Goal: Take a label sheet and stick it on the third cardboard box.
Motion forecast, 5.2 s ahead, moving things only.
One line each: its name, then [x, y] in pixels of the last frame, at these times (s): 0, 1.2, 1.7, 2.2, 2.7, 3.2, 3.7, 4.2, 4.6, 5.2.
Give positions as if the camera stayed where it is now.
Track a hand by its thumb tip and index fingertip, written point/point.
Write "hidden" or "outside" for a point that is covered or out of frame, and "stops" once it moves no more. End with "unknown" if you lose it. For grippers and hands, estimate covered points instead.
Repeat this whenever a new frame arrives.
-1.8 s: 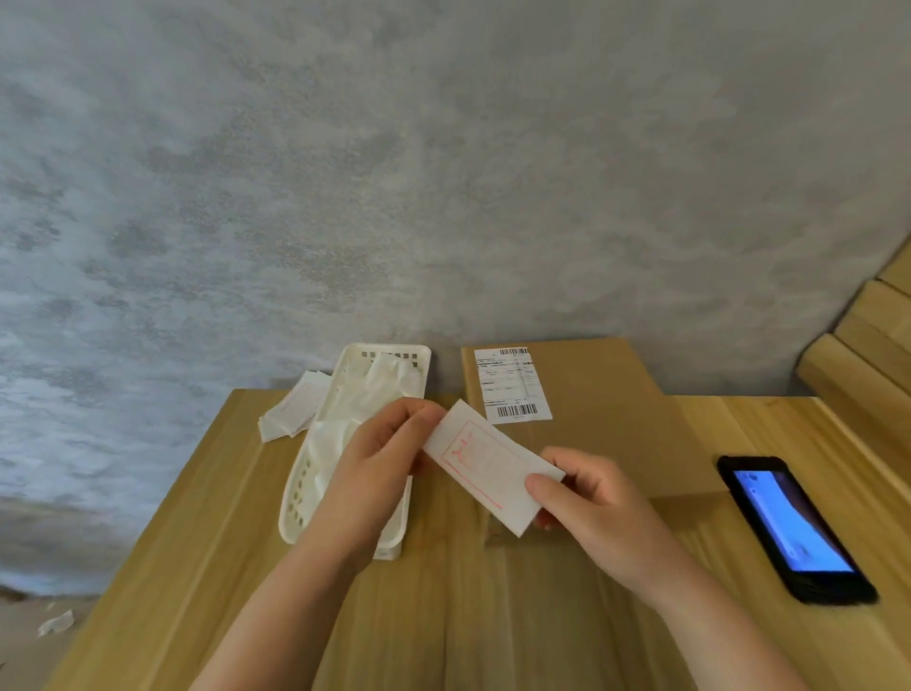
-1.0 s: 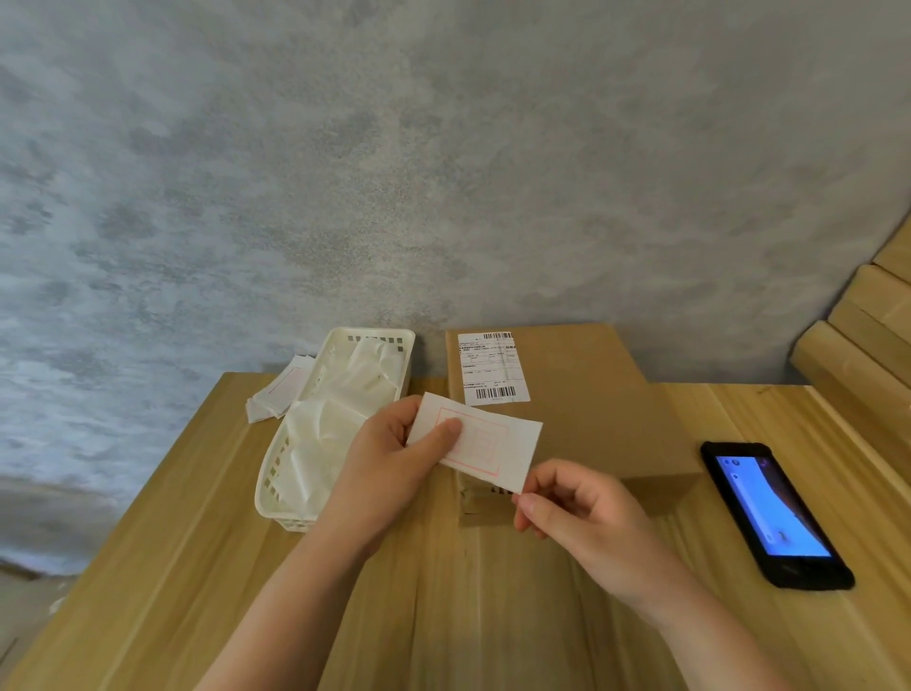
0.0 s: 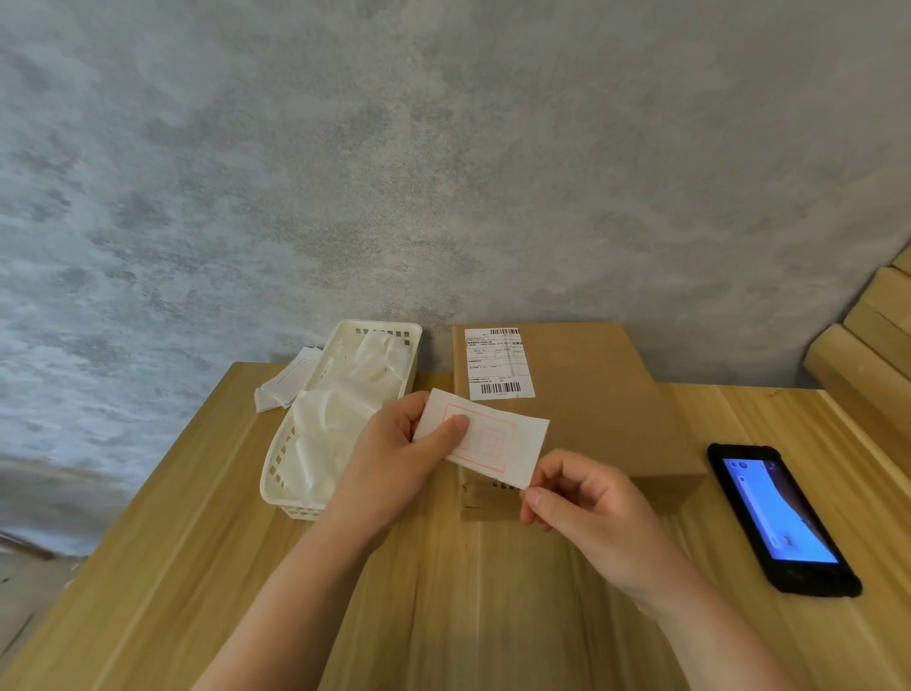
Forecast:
white label with red stamp and mark: [483, 437] [351, 384] [248, 350] [270, 356] [432, 385] [539, 398] [592, 431] [589, 439] [592, 439] [606, 438]
translucent label backing paper: hidden [466, 374] [350, 354] [334, 359] hidden hidden hidden hidden hidden hidden
left hand: [460, 415]/[471, 414] [297, 403]/[304, 408] [232, 375]/[238, 378] [273, 382]/[276, 385] [450, 405]/[454, 405] [491, 404]/[484, 372] [548, 428]/[541, 400] [549, 425]/[543, 399] [538, 444]/[544, 429] [513, 439]/[481, 388]
right hand: [529, 497]/[520, 502] [517, 388]/[509, 382] [364, 340]/[373, 349] [344, 327]/[357, 344] [446, 371]/[458, 391] [585, 390]/[574, 401] [631, 423]/[639, 437] [629, 431]/[644, 422] [652, 439]/[666, 413] [681, 433]/[693, 429]

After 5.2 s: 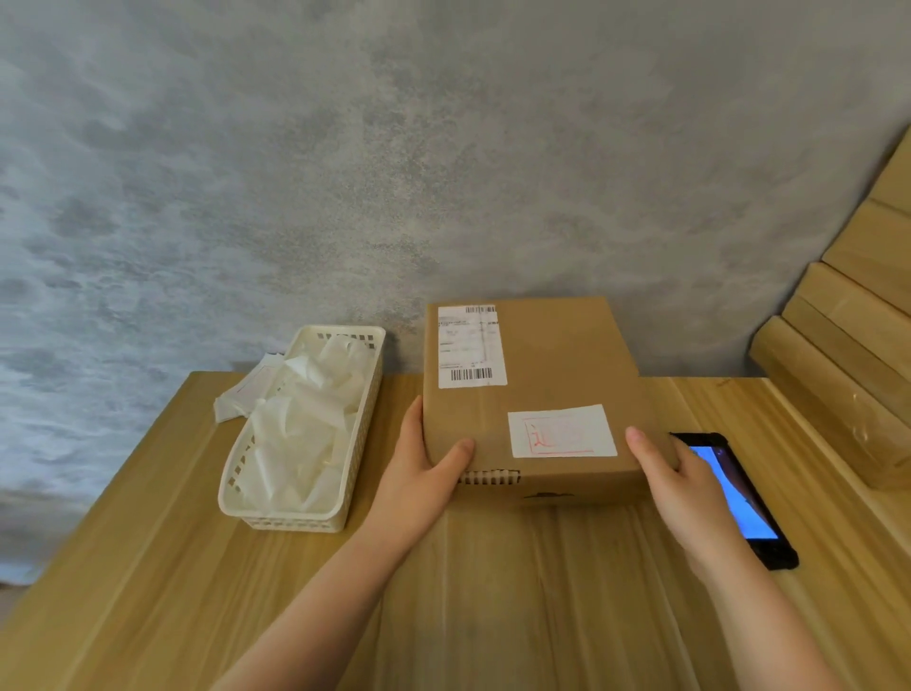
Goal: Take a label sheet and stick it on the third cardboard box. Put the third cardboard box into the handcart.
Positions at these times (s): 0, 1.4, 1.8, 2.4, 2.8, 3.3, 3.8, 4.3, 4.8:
cardboard box with shipping label and black edge marks: [534, 388] outside outside outside outside outside outside outside hidden
white label with red stamp and mark: [562, 432] outside outside outside outside outside outside outside hidden
left hand: [473, 437]/[441, 388] outside outside outside outside outside outside outside outside
right hand: [631, 424]/[645, 420] outside outside outside outside outside outside outside outside

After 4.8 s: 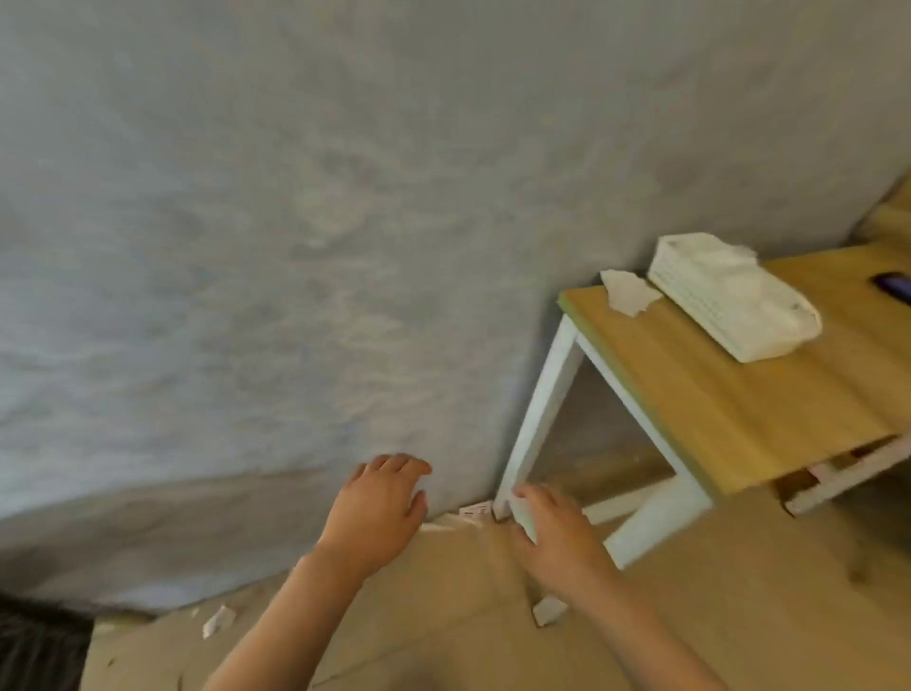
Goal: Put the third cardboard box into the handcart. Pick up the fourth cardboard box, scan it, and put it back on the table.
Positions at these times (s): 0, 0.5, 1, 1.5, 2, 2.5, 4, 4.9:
cardboard box with torn sticker remains: hidden outside outside outside outside outside [845, 292] [877, 275]
left hand: [423, 490]/[430, 474] [896, 477]/[885, 467] outside outside outside outside [893, 319]/[858, 300] [889, 290]/[861, 286]
right hand: [509, 515]/[512, 484] outside outside outside outside outside [910, 259]/[902, 247] outside

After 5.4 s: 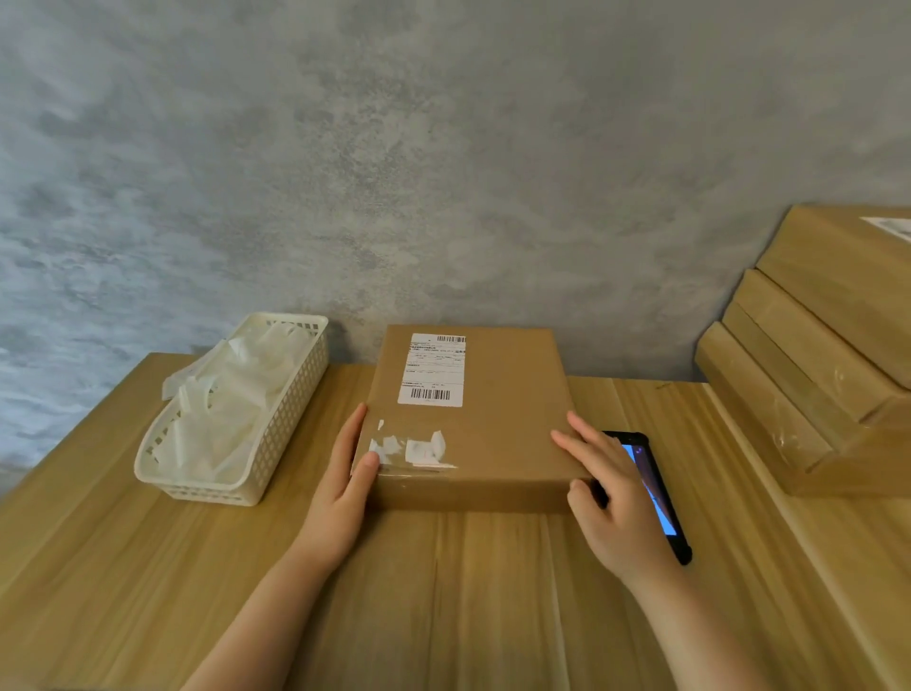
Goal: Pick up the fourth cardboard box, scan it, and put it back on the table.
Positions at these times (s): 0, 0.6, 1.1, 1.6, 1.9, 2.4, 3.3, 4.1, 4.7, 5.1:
black handheld scanner: [648, 492] [648, 492] [637, 505] [662, 461] [619, 397] [522, 422] [525, 465] [648, 466] [634, 503] [605, 464]
left hand: [374, 451]/[367, 403] [370, 454]/[365, 408] [371, 454]/[363, 409] [366, 456]/[364, 410] [361, 456]/[367, 413] [370, 450]/[368, 413] [371, 454]/[372, 413] [370, 453]/[371, 412] [367, 448]/[366, 412] [328, 434]/[329, 387]
right hand: [571, 481]/[549, 432] [584, 542]/[675, 471] [603, 515]/[668, 469] [624, 482]/[682, 448] [577, 415]/[632, 403] [488, 437]/[563, 425] [493, 482]/[578, 464] [617, 464]/[674, 483] [605, 468]/[667, 474] [446, 378]/[459, 347]

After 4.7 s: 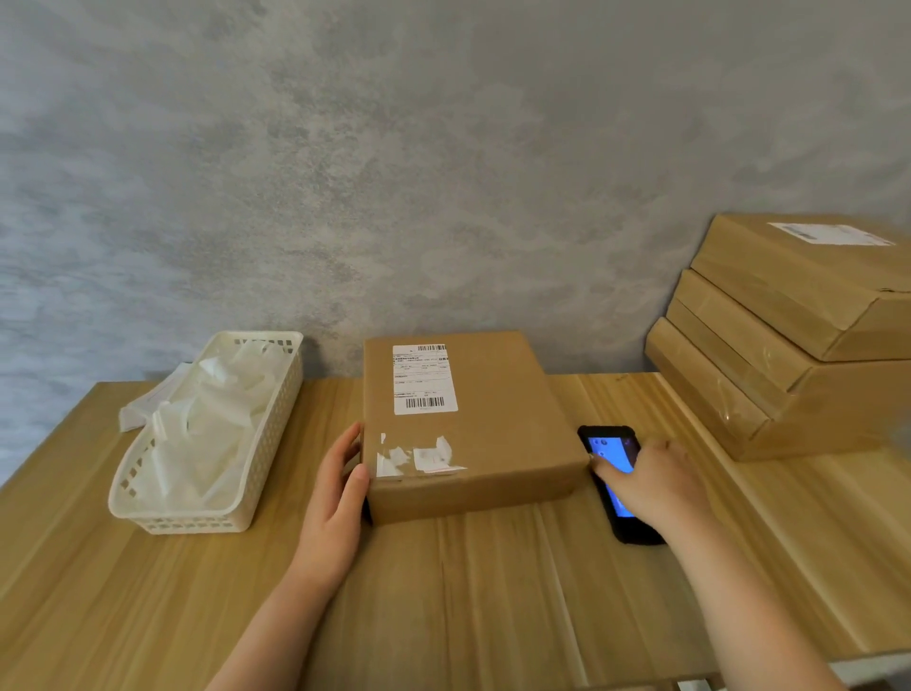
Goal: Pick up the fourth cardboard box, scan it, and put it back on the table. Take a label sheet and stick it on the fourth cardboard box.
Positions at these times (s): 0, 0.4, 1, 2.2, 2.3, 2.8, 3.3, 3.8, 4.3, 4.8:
white label with faint red outline: hidden hidden hidden [173, 298] [213, 299] [356, 387] [368, 414] [373, 426] [338, 406] [326, 413]
left hand: [368, 456]/[360, 422] [331, 444]/[326, 398] [151, 377]/[158, 368] [154, 328]/[159, 340] [201, 335]/[203, 344] [321, 397]/[340, 404] [294, 407]/[302, 401] [300, 414]/[315, 420] [333, 405]/[337, 411] [332, 416]/[341, 417]
right hand: [587, 454]/[639, 454] [440, 381]/[447, 351] [307, 410]/[308, 400] [327, 379]/[309, 381] [343, 368]/[324, 367] [383, 400]/[379, 425] [392, 420]/[391, 443] [399, 433]/[395, 455] [336, 417]/[341, 405] [338, 415]/[339, 423]

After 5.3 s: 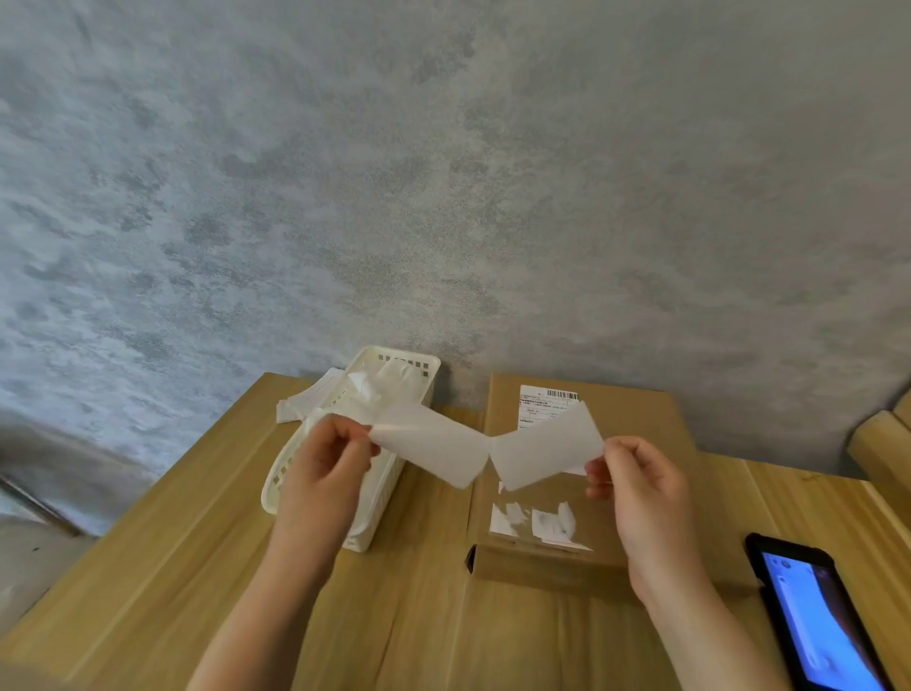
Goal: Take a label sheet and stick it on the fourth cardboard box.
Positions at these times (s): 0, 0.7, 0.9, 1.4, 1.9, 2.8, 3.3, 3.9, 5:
white label with faint red outline: [547, 446] [558, 466] [562, 467] [588, 449] [608, 487] [674, 520] [717, 494] [667, 527] [668, 535]
translucent label backing paper: [430, 442] [390, 399] [391, 401] hidden hidden hidden hidden hidden hidden
left hand: [362, 440]/[372, 448] [383, 387]/[373, 388] [385, 387]/[371, 377] [432, 395]/[440, 398] [577, 466]/[575, 470] [604, 498]/[595, 507] [610, 504]/[596, 504] [622, 521]/[620, 503] [592, 514]/[597, 493]
right hand: [608, 449]/[593, 464] [599, 458]/[584, 474] [604, 459]/[590, 476] [625, 442]/[609, 456] [575, 496]/[570, 493] [717, 506]/[730, 538] [765, 480]/[792, 517] [705, 507]/[723, 540] [758, 545]/[754, 517]

